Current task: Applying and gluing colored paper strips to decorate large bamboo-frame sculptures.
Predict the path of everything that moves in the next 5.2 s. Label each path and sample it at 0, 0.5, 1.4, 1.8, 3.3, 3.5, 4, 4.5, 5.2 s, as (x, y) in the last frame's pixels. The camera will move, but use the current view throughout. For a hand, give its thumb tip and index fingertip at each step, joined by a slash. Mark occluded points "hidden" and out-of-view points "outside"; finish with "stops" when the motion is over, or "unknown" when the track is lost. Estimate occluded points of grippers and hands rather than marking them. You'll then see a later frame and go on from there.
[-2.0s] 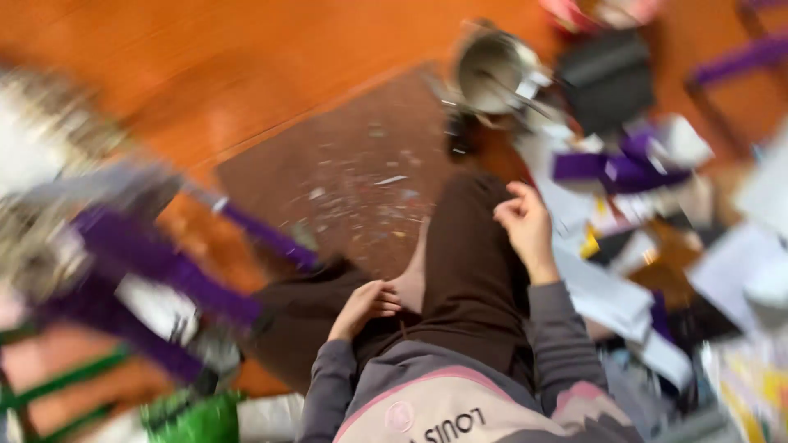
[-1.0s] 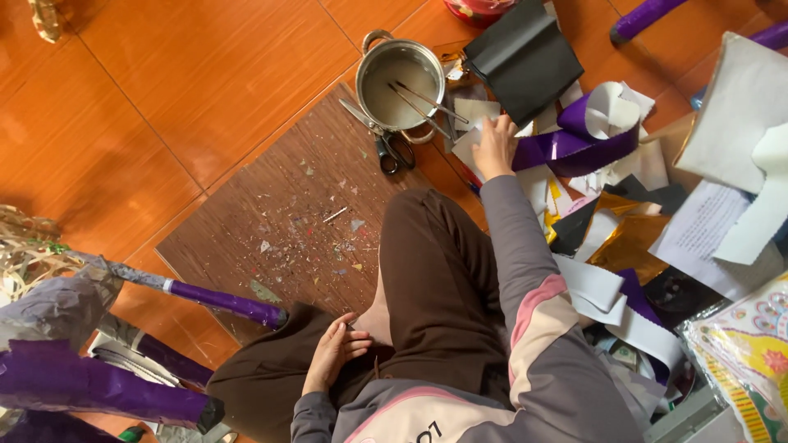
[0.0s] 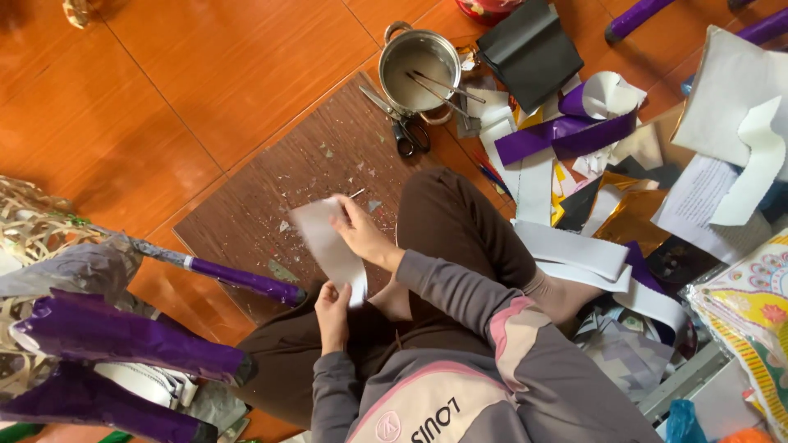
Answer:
thin glue brush stick: (438, 97) (438, 97) (438, 97) (416, 79) (309, 250) (284, 244) (277, 250) (289, 236) (329, 168)
left hand: (349, 286)/(346, 281) (338, 277)/(332, 270) (343, 279)/(336, 272) (341, 273)/(332, 266) (353, 262)/(355, 252) stops
right hand: (329, 217)/(330, 198) (435, 182)/(434, 173) (523, 186)/(525, 183) (414, 112)/(415, 114) (361, 245)/(344, 235) (344, 234)/(323, 229) (340, 241)/(318, 239) (351, 235)/(331, 230) (375, 184)/(356, 168)

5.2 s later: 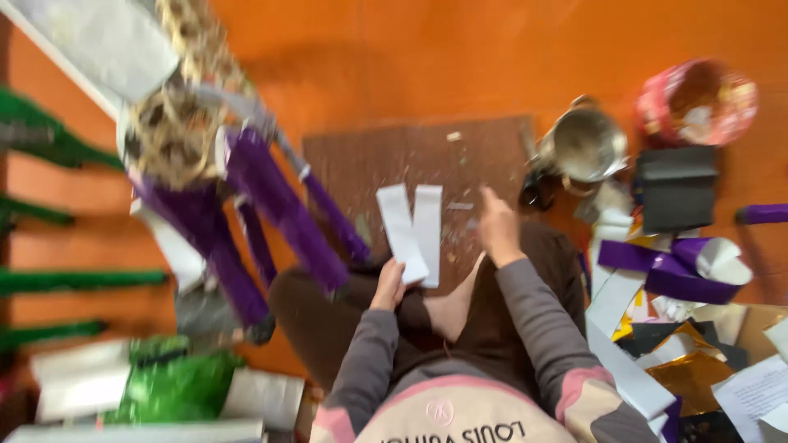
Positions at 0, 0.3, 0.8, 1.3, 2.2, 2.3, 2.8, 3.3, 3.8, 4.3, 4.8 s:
short purple paper strip with white back: (400, 234) (410, 237) (410, 246) (399, 239) (386, 225) (389, 222) (401, 237) (431, 277) outside outside (72, 362)
thin glue brush stick: (474, 172) (574, 164) (541, 178) (439, 269) (451, 282) (443, 297) (508, 242) (582, 180) stops
left hand: (405, 261)/(412, 250) (404, 260)/(410, 250) (399, 262)/(407, 255) (410, 271)/(413, 259) (404, 260)/(408, 251) (406, 258)/(411, 249) (406, 267)/(409, 253) (386, 257)/(399, 250) (394, 318)/(385, 309) (143, 278)/(163, 272) (149, 252)/(165, 246)
right hand: (488, 208)/(482, 186) (584, 176)/(584, 175) (547, 201)/(545, 196) (468, 285)/(460, 275) (477, 311)/(472, 305) (474, 315)/(466, 307) (567, 188)/(566, 188) (423, 268)/(420, 264) (466, 242)/(459, 245) (306, 145)/(298, 157) (294, 156)/(289, 169)

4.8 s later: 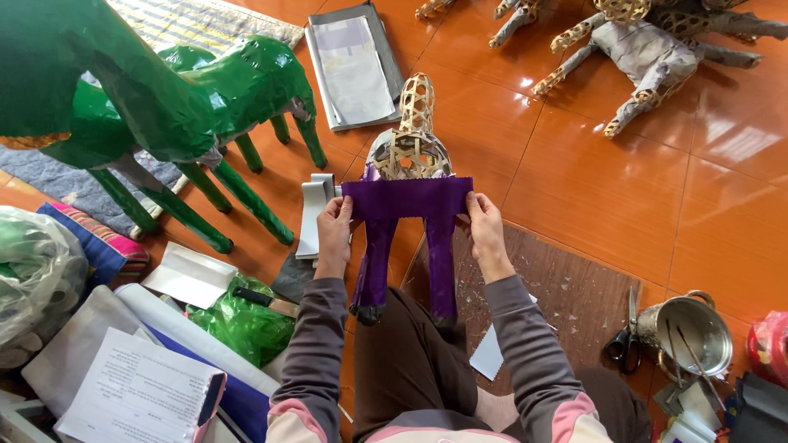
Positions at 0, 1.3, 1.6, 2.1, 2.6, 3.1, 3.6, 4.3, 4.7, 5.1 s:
bamboo horse frame with purple paper legs: (409, 172) (419, 181) (419, 184) (423, 180) (426, 179) (424, 165) stops
short purple paper strip with white back: (408, 198) (421, 204) (420, 206) (420, 201) (422, 198) (413, 180) stops
short purple paper strip with white back: (490, 349) (490, 349) (490, 349) (490, 349) (490, 349) (490, 349) (496, 320) (510, 308) stops
left hand: (348, 197)/(356, 200) (364, 187)/(388, 193) (361, 191)/(386, 192) (370, 188)/(386, 192) (374, 184)/(386, 193) (381, 266)/(397, 269) (465, 323)/(468, 324) (461, 336)/(453, 334) (471, 332)/(463, 333) (476, 315)/(482, 324)
right hand: (473, 191)/(463, 197) (462, 204)/(432, 217) (471, 221)/(474, 196) (462, 210)/(456, 188) (459, 209)/(456, 186) (524, 312)/(527, 307) (482, 351)/(482, 334) (483, 342)/(492, 326) (485, 335)/(486, 331) (471, 344)/(478, 323)

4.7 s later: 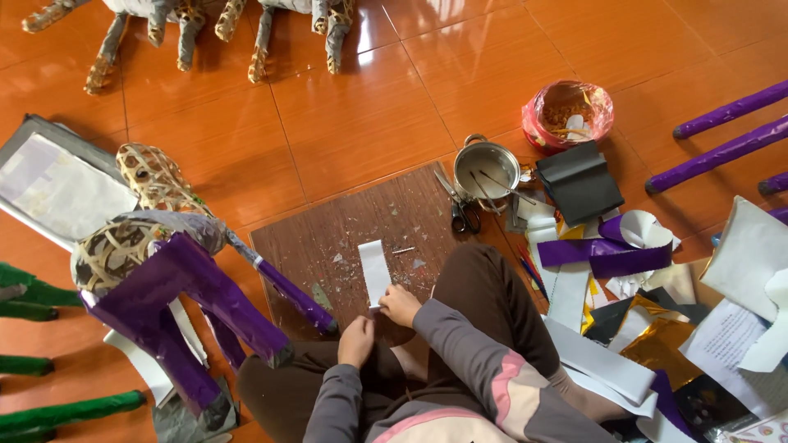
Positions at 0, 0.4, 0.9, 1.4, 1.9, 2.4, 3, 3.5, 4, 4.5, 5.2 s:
short purple paper strip with white back: (376, 274) (372, 278) (362, 284) (360, 285) (363, 283) (359, 282) (356, 283) stops
metal glue pot: (486, 170) (486, 170) (486, 170) (493, 167) (445, 172) (421, 195) stops
thin glue brush stick: (483, 191) (483, 191) (483, 191) (483, 191) (449, 186) (428, 203) (421, 224) (389, 243) (357, 253) (343, 256) (374, 273)
left hand: (368, 319)/(366, 322) (361, 302)/(373, 302) (355, 310)/(364, 305) (364, 318)/(365, 310) (367, 316)/(369, 307) (364, 314)/(367, 304) (369, 313)/(371, 301) (370, 313)/(372, 302) (375, 316)/(375, 304) stops
right hand: (381, 310)/(380, 304) (372, 331)/(365, 308) (489, 195)/(487, 216) (498, 204)/(497, 195) (463, 210)/(461, 201) (434, 233)/(432, 245) (435, 248)/(429, 229) (413, 270)/(405, 261) (390, 274)/(375, 263) (377, 272)/(361, 264) (409, 287)/(390, 278)

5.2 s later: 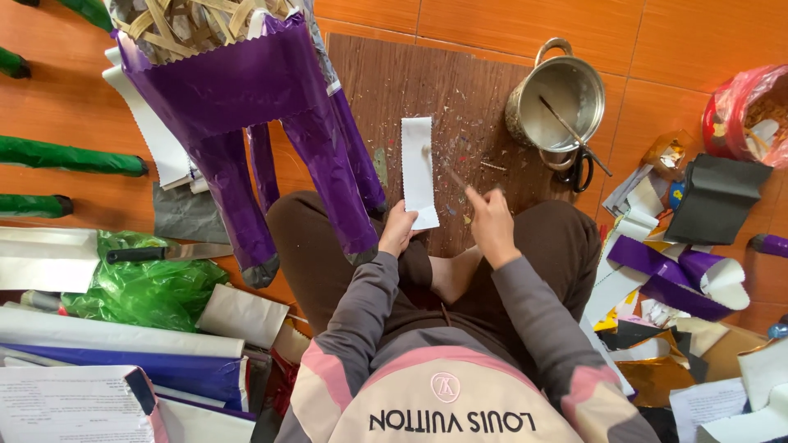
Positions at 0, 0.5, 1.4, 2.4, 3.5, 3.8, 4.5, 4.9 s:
bamboo horse frame with purple paper legs: (222, 68) (222, 68) (222, 68) (222, 68) (222, 68) (222, 68) (222, 68) (240, 52)
short purple paper strip with white back: (220, 81) (220, 81) (220, 81) (220, 81) (220, 81) (220, 81) (220, 81) (257, 125)
short purple paper strip with white back: (419, 172) (420, 168) (426, 174) (446, 197) (347, 313) (132, 100) (182, 82) (196, 83)
thin glue brush stick: (448, 171) (453, 225) (455, 256) (554, 134) (544, 141) stops
left hand: (417, 212)/(421, 198) (415, 204)/(423, 194) (412, 202)/(424, 199) (419, 192)/(430, 182) (286, 276)/(280, 266) (89, 129)/(98, 122) (113, 88)/(100, 58) (140, 97)/(119, 64)
right hand: (481, 207)/(467, 188) (485, 256)/(475, 241) (483, 280)/(470, 263) (560, 168)/(564, 148) (494, 122)/(481, 110) (315, 11)/(322, 8) (321, 45)/(308, 15) (330, 52)/(315, 31)

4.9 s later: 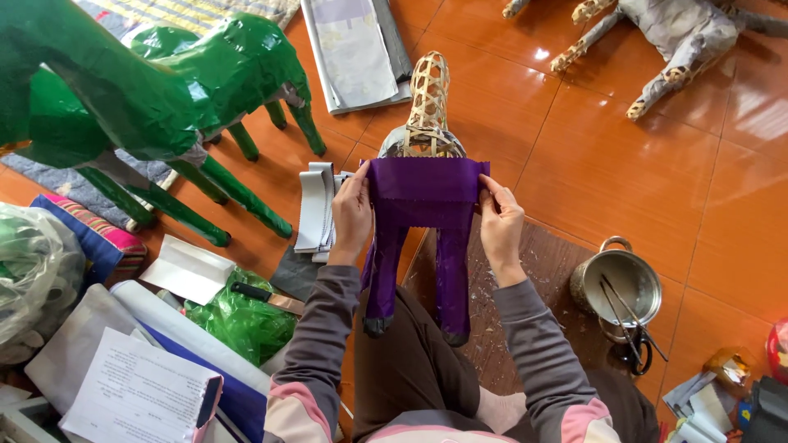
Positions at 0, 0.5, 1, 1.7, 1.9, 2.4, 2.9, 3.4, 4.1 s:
bamboo horse frame with purple paper legs: (422, 175) (427, 173) (423, 170) (423, 169) (423, 171) (396, 171) (389, 132) stops
short purple paper strip with white back: (422, 215) (429, 216) (429, 213) (437, 211) (439, 210) (464, 206) (561, 204) stops
short purple paper strip with white back: (426, 180) (441, 179) (442, 174) (455, 169) (457, 170) (519, 174) (612, 192) stops
left hand: (366, 179)/(367, 161) (375, 178)/(380, 161) (371, 181)/(395, 187) (369, 184)/(370, 162) (374, 187)/(379, 166) (359, 189)/(377, 185) (346, 255)/(348, 256) (493, 342)/(497, 345) (484, 333)/(489, 334)
right hand: (485, 190)/(479, 177) (481, 192)/(477, 177) (480, 194)/(472, 175) (473, 196)/(471, 172) (474, 196)/(473, 172) (462, 199)/(460, 173) (513, 247)/(510, 230) outside outside

